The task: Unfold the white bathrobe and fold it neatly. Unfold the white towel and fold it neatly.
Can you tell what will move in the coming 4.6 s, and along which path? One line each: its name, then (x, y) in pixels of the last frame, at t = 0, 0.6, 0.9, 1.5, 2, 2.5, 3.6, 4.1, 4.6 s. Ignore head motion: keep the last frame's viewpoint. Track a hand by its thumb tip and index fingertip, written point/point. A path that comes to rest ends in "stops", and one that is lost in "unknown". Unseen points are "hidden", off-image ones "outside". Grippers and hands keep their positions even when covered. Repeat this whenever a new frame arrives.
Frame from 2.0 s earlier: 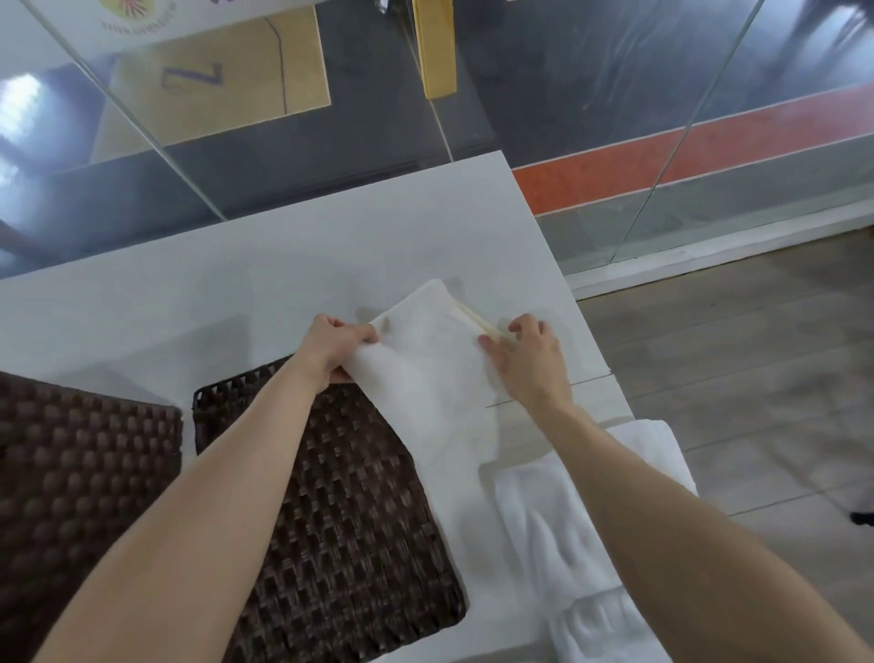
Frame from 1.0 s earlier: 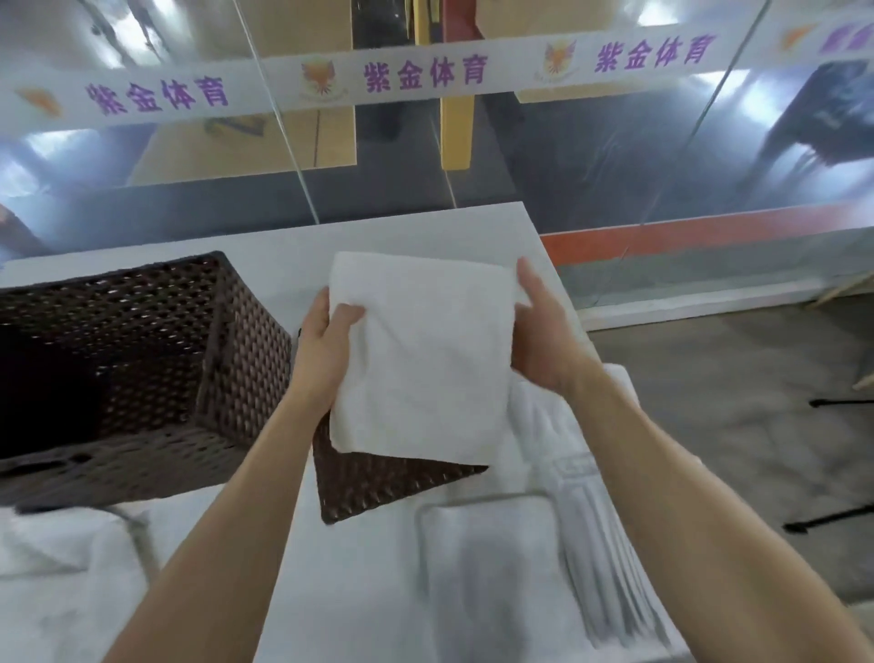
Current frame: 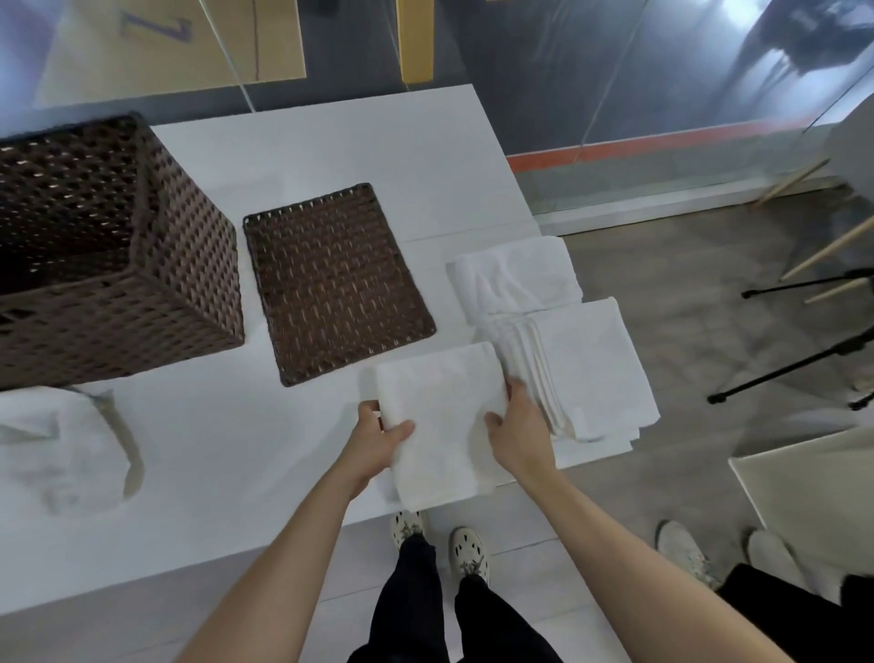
cream-white towel: (444, 421) (441, 422) (447, 395) stops
thin white towel: hidden hidden outside outside outside outside outside outside (81, 192)
large off-white towel: (61, 451) (61, 451) (61, 451) (61, 451) (80, 447) (125, 460) (137, 413) stops
left hand: (412, 418)/(387, 407) (407, 428)/(403, 380) (312, 445)/(311, 415) (16, 523)/(25, 504) outside outside outside outside outside
right hand: (496, 415)/(510, 384) (448, 448)/(455, 398) (414, 424)/(423, 407) (131, 468)/(147, 441) (95, 475)/(111, 450) (95, 491)/(123, 450) outside outside outside

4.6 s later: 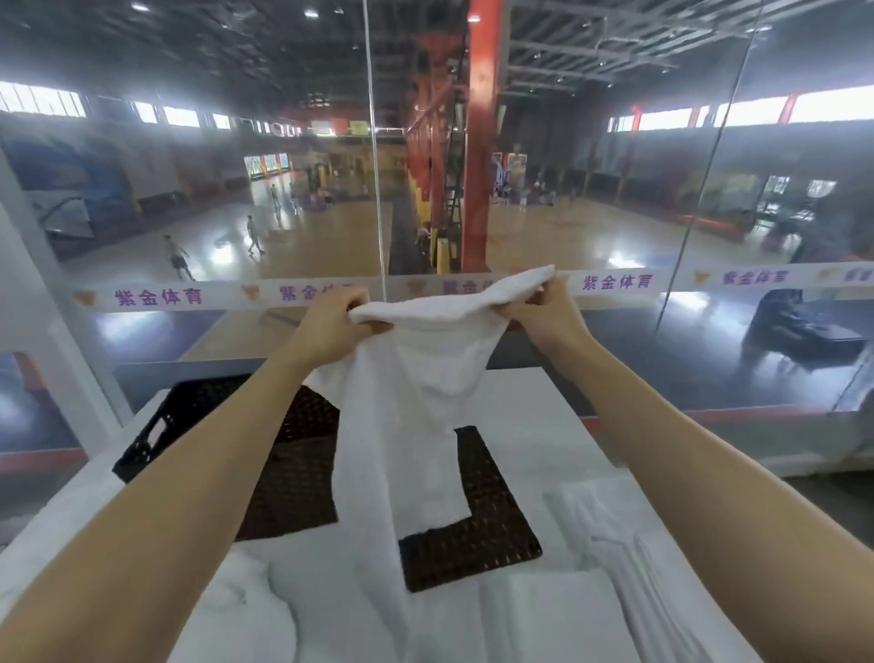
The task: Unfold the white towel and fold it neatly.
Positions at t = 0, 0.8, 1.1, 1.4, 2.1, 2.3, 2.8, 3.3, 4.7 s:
thin white towel: (407, 410) (460, 432) (470, 398) (488, 410) (477, 396) (457, 304) (462, 421) (477, 479) (464, 474)
left hand: (387, 327)/(358, 327) (462, 324)/(452, 314) (418, 315)/(415, 316) (406, 323)/(407, 323) (409, 324)/(418, 322) (405, 239)/(417, 218) (377, 467)/(387, 456) (391, 517)/(397, 510) (385, 510)/(383, 516)
right hand: (488, 302)/(497, 284) (481, 363)/(495, 368) (544, 319)/(529, 316) (518, 369)/(529, 358) (528, 328)/(531, 337) (547, 248)/(533, 242) (539, 454)/(528, 449) (559, 525)/(546, 519) (550, 513)/(554, 518)

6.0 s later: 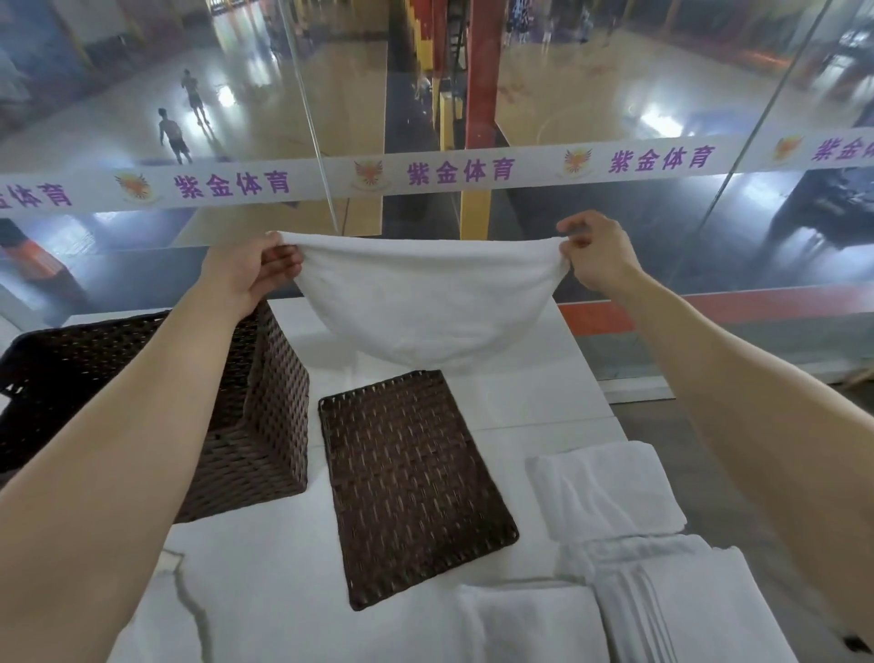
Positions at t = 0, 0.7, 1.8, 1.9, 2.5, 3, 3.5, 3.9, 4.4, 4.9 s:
thin white towel: (429, 298) (438, 262) (432, 465) (434, 462) (434, 466) (437, 468) (426, 476) stops
left hand: (279, 238)/(287, 246) (291, 192)/(299, 202) (357, 503)/(342, 492) (405, 490)/(384, 456) (453, 488)/(421, 417) (448, 460)/(422, 412) (359, 395)/(360, 385) (360, 396)/(354, 391) (359, 396)/(353, 395) (347, 392)/(342, 389)
right hand: (570, 241)/(566, 224) (592, 208)/(584, 196) (549, 456)/(540, 465) (547, 436)/(538, 437) (522, 394)/(526, 396) (500, 400)/(519, 405) (498, 406)/(509, 418) (492, 396)/(510, 415) (500, 404)/(507, 397) (514, 400)/(516, 402)

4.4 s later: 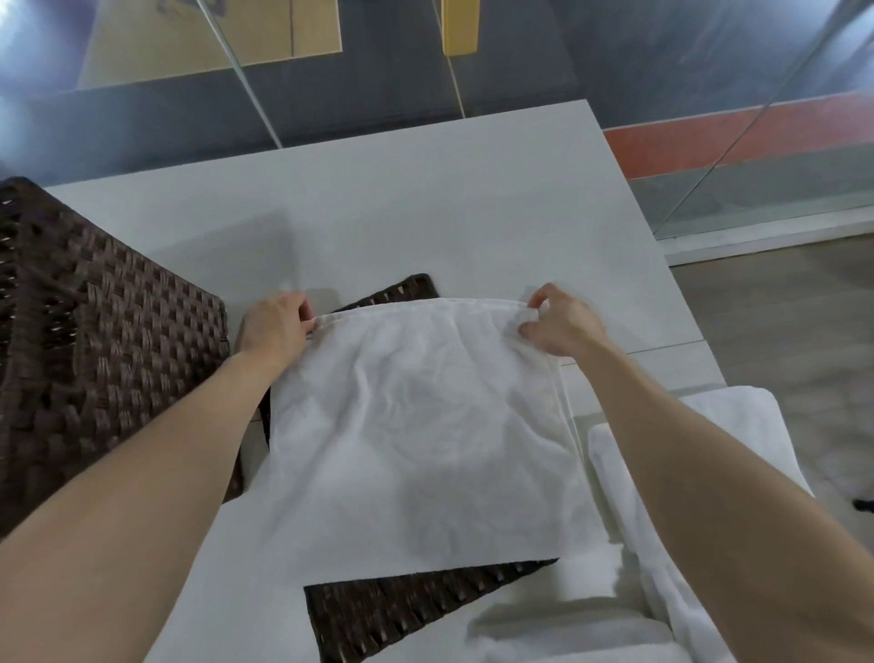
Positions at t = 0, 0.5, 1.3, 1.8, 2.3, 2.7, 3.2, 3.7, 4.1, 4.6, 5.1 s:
thin white towel: (430, 437) (428, 433) (428, 427) (420, 422) (420, 426) (421, 421) (417, 426) (421, 429) (425, 402) (426, 386) (424, 390)
left hand: (312, 322)/(303, 323) (292, 318)/(284, 315) (308, 322)/(290, 306) (383, 466)/(364, 411) (343, 578)/(334, 552) (313, 543)/(311, 546) (384, 577)/(361, 532) (293, 516)/(285, 521) (285, 359)/(275, 363) (319, 343)/(322, 316) (327, 358)/(329, 342)
right hand: (524, 325)/(534, 312) (543, 314)/(547, 317) (531, 308)/(545, 313) (466, 409)/(476, 353) (515, 554)/(523, 524) (565, 554)/(535, 529) (540, 509)/(546, 505) (542, 470)/(570, 475) (564, 350)/(568, 358) (515, 330)/(523, 310) (506, 360)/(504, 345)

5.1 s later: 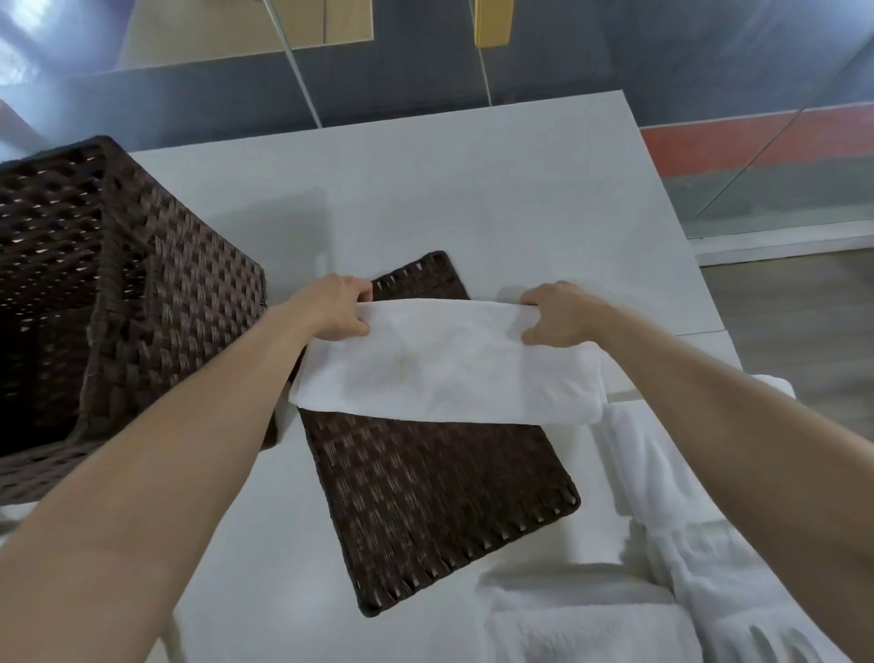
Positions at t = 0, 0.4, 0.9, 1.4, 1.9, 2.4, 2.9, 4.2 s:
thin white towel: (448, 362) (437, 263) (445, 372) (442, 372) (500, 353) (519, 359) (524, 356) outside
left hand: (358, 327)/(361, 312) (293, 265)/(313, 260) (349, 402)/(353, 383) (332, 355)/(317, 347) (464, 262)/(471, 275) (485, 306)/(425, 297) (499, 316)/(466, 317) outside
right hand: (528, 339)/(527, 325) (571, 277)/(568, 268) (503, 363)/(520, 344) (454, 365)/(464, 311) (469, 341)/(531, 301) (593, 360)/(597, 370) (519, 397)/(556, 350) outside

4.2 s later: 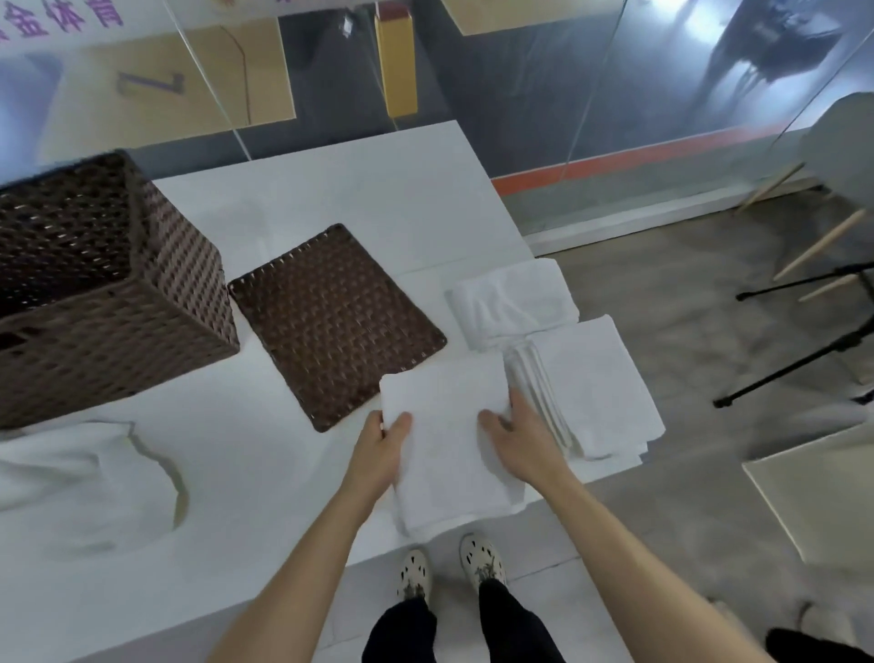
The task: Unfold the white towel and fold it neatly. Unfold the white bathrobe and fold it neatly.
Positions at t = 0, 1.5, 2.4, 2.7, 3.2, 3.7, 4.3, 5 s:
large off-white towel: (85, 492) (85, 492) (69, 485) (34, 502) (77, 482) (106, 453) (24, 370) (205, 170)
left hand: (407, 412)/(403, 416) (341, 423)/(334, 390) (108, 559)/(88, 530) (115, 555)/(102, 529) (80, 487)/(75, 433) outside outside outside
right hand: (485, 411)/(492, 395) (363, 412)/(363, 397) (145, 503)/(163, 454) (128, 493)/(157, 457) (157, 390)/(96, 404) (154, 420)/(184, 365) outside outside

